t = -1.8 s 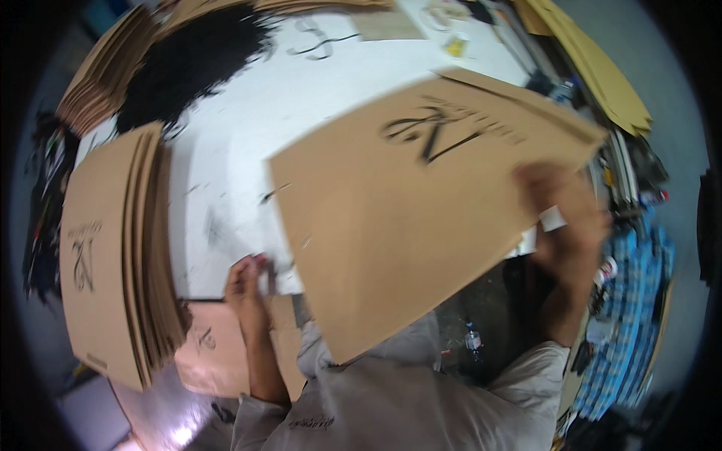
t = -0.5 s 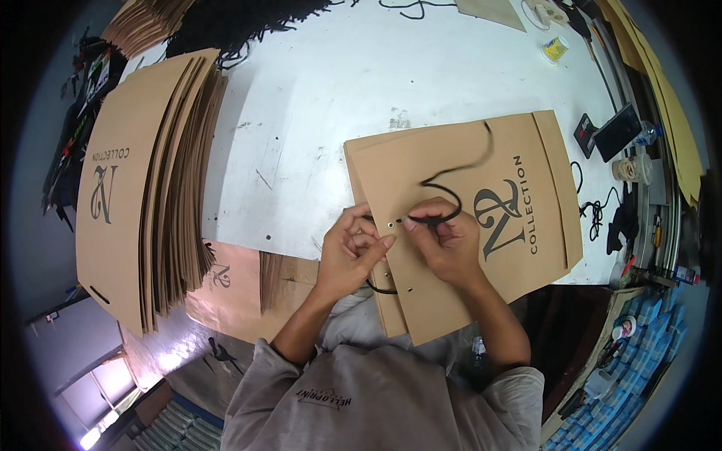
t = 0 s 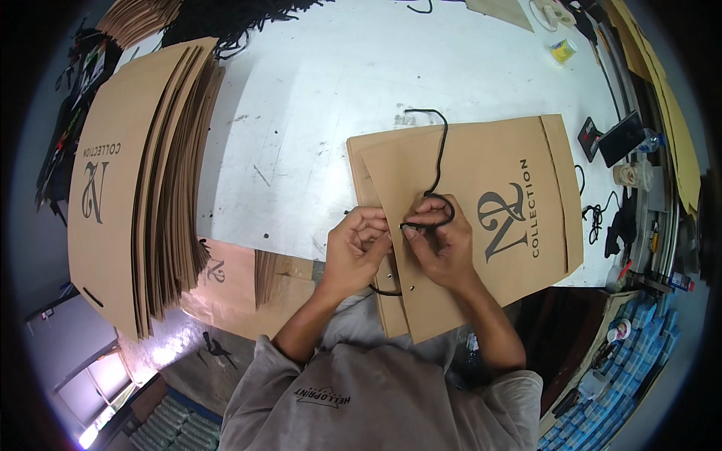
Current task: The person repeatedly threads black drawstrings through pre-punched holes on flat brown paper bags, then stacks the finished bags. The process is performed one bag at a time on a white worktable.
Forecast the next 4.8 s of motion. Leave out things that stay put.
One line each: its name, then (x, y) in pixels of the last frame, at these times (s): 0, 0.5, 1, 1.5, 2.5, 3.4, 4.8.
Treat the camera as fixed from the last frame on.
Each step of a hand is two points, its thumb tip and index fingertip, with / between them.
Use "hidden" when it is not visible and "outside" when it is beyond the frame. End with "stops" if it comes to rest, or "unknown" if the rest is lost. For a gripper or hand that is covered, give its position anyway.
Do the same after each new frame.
black drawstring: (438, 180) (448, 189) (424, 190) (408, 196) (405, 199) (406, 177) (426, 212)
left hand: (385, 234)/(385, 214) (379, 229)/(390, 212) (363, 244)/(382, 238) (375, 230)/(390, 213) (379, 244)/(383, 240) (408, 268)/(402, 262) (331, 260)/(330, 238)
right hand: (408, 229)/(413, 219) (386, 280)/(381, 276) (402, 245)/(386, 223) (382, 275)/(373, 267) (397, 240)/(394, 235) (441, 130)/(441, 125) (411, 270)/(417, 253)

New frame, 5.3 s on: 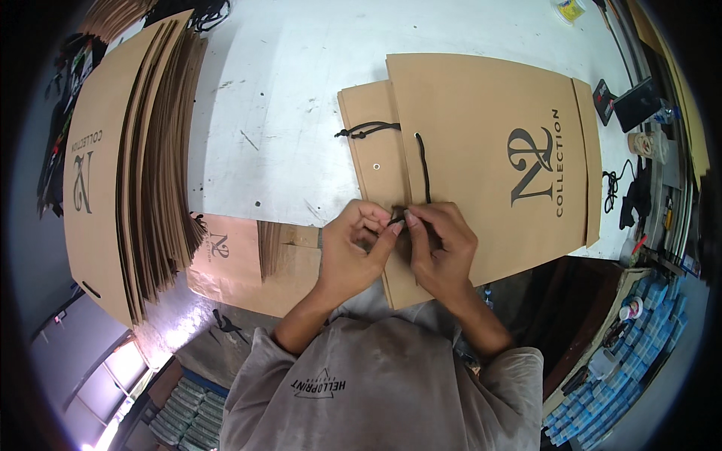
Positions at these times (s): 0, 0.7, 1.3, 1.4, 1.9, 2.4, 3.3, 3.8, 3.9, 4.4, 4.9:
brown paper bag: (491, 171) (483, 170) (484, 170) (479, 157) (32, 158) (92, 177) stops
black drawstring: (425, 171) (415, 167) (424, 152) (423, 151) hidden hidden hidden hidden hidden hidden hidden
black drawstring: hidden hidden hidden hidden hidden hidden (601, 168) (602, 161) (603, 163) (572, 145) (490, 143)
left hand: (392, 225)/(389, 223) (394, 222)/(400, 221) (285, 170)/(275, 162) (294, 167)/(283, 162) (307, 169)/(295, 169) (312, 175)/(300, 168) (107, 324)/(104, 324) (122, 283)/(119, 285) (121, 281)/(121, 282) (98, 335)/(82, 330) (347, 180)/(338, 178)
right hand: (414, 220)/(414, 209) (418, 221)/(416, 209) (504, 105)/(516, 44) (499, 84)/(515, 44) unknown

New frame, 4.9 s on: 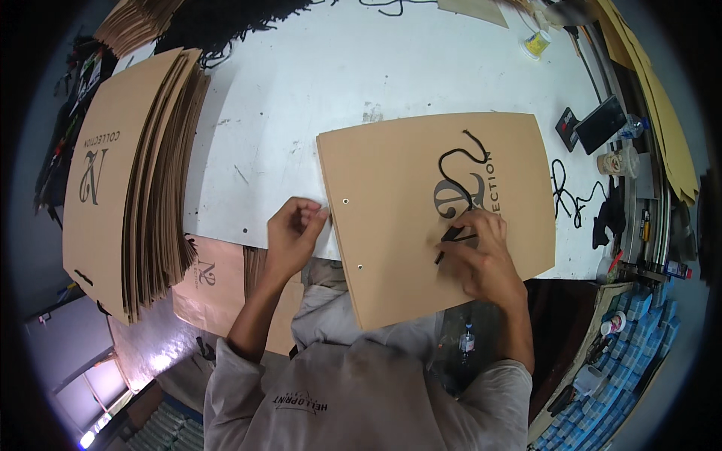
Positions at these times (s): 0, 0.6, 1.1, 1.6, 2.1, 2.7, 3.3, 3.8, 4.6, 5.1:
brown paper bag: (440, 214) (439, 213) (441, 215) (444, 210) (441, 214) (446, 215) (449, 207) stops
black drawstring: (449, 178) (431, 171) (432, 178) (388, 184) (386, 177) (383, 182) (371, 168) (381, 169) (385, 176) (373, 210)
left hand: (324, 213)/(317, 211) (344, 216)/(344, 190) (350, 214)/(349, 195) (345, 214)/(345, 183) (331, 215)/(330, 204) (326, 226)/(332, 227) (366, 244)/(353, 247) (350, 244)/(355, 221) (342, 249)/(337, 232) (364, 256)/(354, 208)
right hand: (464, 256)/(449, 245) (367, 205)/(361, 198) (367, 209)/(368, 199) (352, 245)/(340, 236) (347, 221)/(345, 216) (349, 220)/(344, 216) (405, 186)/(407, 179) (381, 248)/(381, 240) (366, 253)/(363, 240) (354, 305)/(336, 299)

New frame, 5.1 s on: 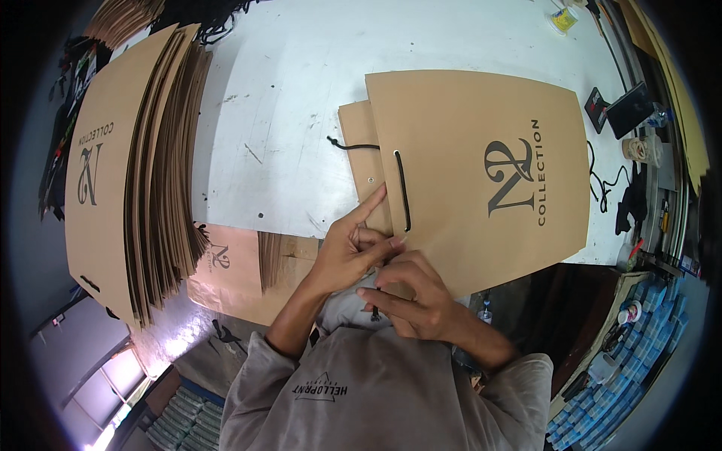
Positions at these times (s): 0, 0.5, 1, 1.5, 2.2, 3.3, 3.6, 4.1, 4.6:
brown paper bag: (479, 180) (474, 181) (471, 182) (474, 186) (470, 184) (465, 178) (468, 190) stops
black drawstring: (403, 189) (393, 179) (391, 185) (383, 182) (379, 187) (334, 131) (347, 157) (367, 253) (351, 159)
black drawstring: hidden hidden hidden hidden (586, 169) (509, 189) (487, 195) (489, 198) (473, 196)
left hand: (394, 240)/(380, 187) (371, 240)/(360, 221) (384, 241)/(388, 225) (354, 230)/(355, 229) (378, 89)/(359, 70) (365, 164)/(344, 150) (377, 200)/(366, 172) (387, 181)/(378, 170) (365, 194)/(357, 186)
right hand: (384, 295)/(367, 291) (383, 236)/(377, 229) (395, 232)/(394, 233) (379, 242)/(377, 231) (592, 195)/(598, 194) (423, 161)/(417, 151) (399, 169)/(396, 165) (400, 170)/(396, 163) (389, 194)/(388, 167)

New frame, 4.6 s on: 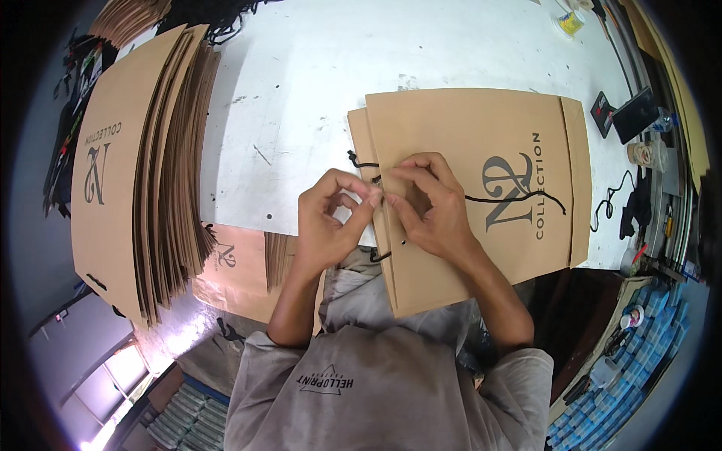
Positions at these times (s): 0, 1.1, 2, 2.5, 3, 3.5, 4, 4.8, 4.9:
black drawstring: (359, 162) (381, 257) (381, 257) (382, 257) (361, 165) (363, 162) (364, 164) (358, 162) (358, 161)
black drawstring: (479, 200) (440, 147) (442, 157) (435, 156) (435, 157) (442, 165) (435, 175) (408, 195) (409, 196)
left hand: (373, 197)/(365, 189) (372, 196)/(355, 173) (353, 183)/(365, 190) (326, 195)/(317, 185) (404, 235)/(394, 228) (394, 247)/(394, 222) (388, 255)/(383, 235) (385, 244)/(379, 227) (387, 245)/(383, 236)
right hand: (397, 197)/(396, 170) (383, 178)/(381, 173) (385, 194)/(379, 190) (473, 228)/(489, 217) (452, 257)/(459, 250) (424, 250)/(426, 243) (414, 256)/(417, 248) (401, 248)/(398, 239) (404, 253)/(400, 247)

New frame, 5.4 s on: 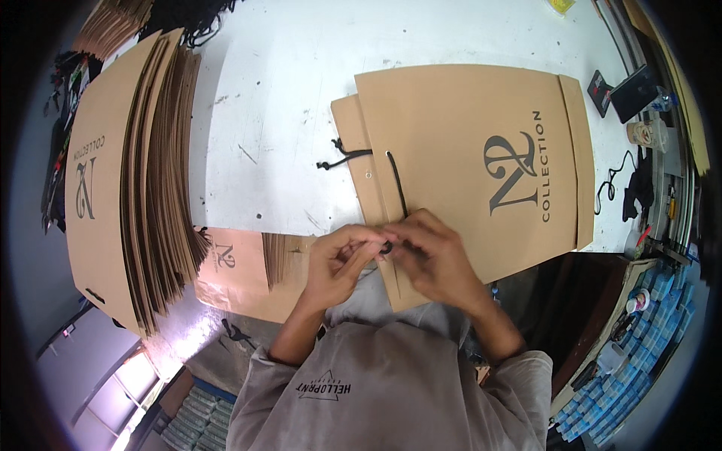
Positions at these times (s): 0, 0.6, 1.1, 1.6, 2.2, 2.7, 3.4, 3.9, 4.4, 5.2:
brown paper bag: (479, 178) (486, 171) hidden (103, 209) stops
black drawstring: (347, 150) hidden hidden (98, 306) stops
black drawstring: (398, 184) (411, 174) hidden hidden hidden hidden hidden hidden hidden hidden
black drawstring: hidden hidden hidden hidden (627, 157) (624, 161) (620, 163) (621, 162) (597, 136) (513, 179)
left hand: (375, 244)/(383, 241) (415, 385)/(431, 377) (408, 378)/(404, 375) (389, 385)/(390, 379) (303, 303)/(299, 284) (140, 343)/(144, 340) (133, 313)/(134, 306) (130, 317)/(129, 318) (228, 288)/(208, 286) (375, 191)/(357, 176)
right hand: (401, 248)/(390, 232) (504, 120)/(519, 68) unknown

